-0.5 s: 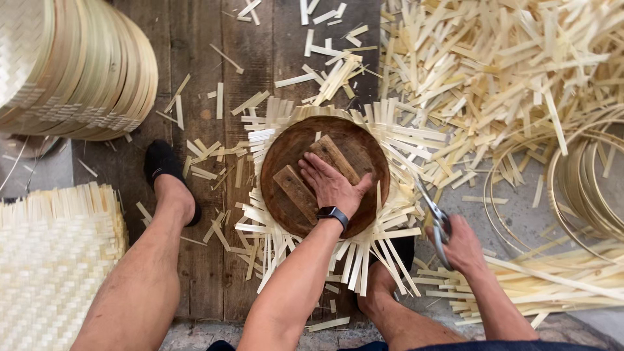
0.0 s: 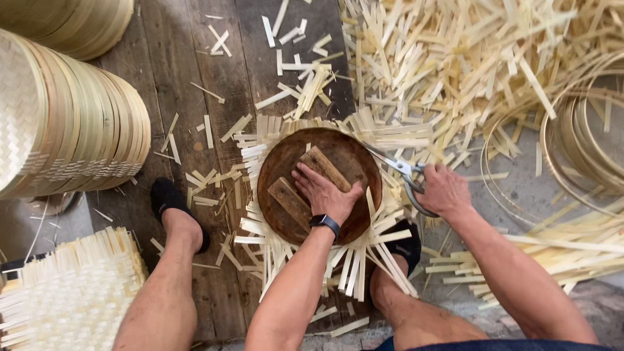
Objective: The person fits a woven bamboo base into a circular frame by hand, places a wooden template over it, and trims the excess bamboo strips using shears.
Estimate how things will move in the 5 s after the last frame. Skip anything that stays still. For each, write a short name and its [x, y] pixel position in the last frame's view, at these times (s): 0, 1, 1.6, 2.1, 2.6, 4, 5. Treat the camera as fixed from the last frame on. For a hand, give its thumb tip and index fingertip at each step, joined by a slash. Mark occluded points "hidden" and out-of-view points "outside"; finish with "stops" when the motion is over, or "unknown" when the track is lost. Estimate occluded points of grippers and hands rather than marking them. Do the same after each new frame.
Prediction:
metal shears: [406, 173] [387, 168] [381, 161] [400, 173] [386, 167] [383, 165] [365, 160]
round wooden template with two handles: [319, 186] [325, 195] [319, 198] [317, 202] [317, 203] [310, 200] [312, 202]
woven bamboo base in circular frame: [320, 190] [324, 198] [318, 200] [315, 205] stops
left hand: [359, 185]/[298, 166] [360, 209]/[313, 163] [342, 229]/[324, 169] [338, 225]/[331, 179] [326, 237]/[341, 195] [351, 184]/[287, 177] [354, 223]/[308, 175]
right hand: [413, 185]/[427, 182] [398, 175]/[410, 158] [398, 167]/[407, 162] [400, 186]/[422, 169] [395, 179]/[408, 165] [388, 180]/[404, 166] [376, 174]/[393, 151]

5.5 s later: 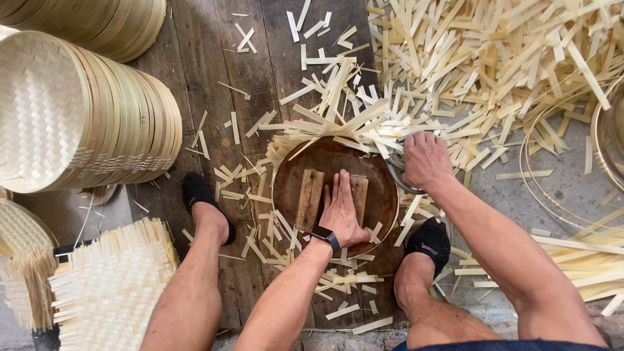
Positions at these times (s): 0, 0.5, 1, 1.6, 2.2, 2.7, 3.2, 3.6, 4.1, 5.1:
metal shears: [395, 163] [395, 168] [406, 176] [411, 169] [416, 163] [451, 165] [510, 101] [462, 154] [462, 161] [462, 161]
left hand: [368, 231]/[342, 172] [352, 230]/[350, 180] [341, 232]/[356, 196] [326, 241]/[356, 218] [322, 240]/[357, 232] [324, 247]/[356, 234] [341, 247]/[357, 227] [365, 148]/[363, 139] [373, 149]/[365, 143] [289, 169]/[285, 165]
right hand: [412, 169]/[417, 148] [406, 173]/[419, 159] [410, 152]/[413, 148] [426, 149]/[423, 151] [410, 142]/[410, 149] [449, 182]/[462, 184] [506, 114]/[528, 120] [447, 186]/[463, 172] [399, 192]/[404, 195] [389, 209]/[399, 205]

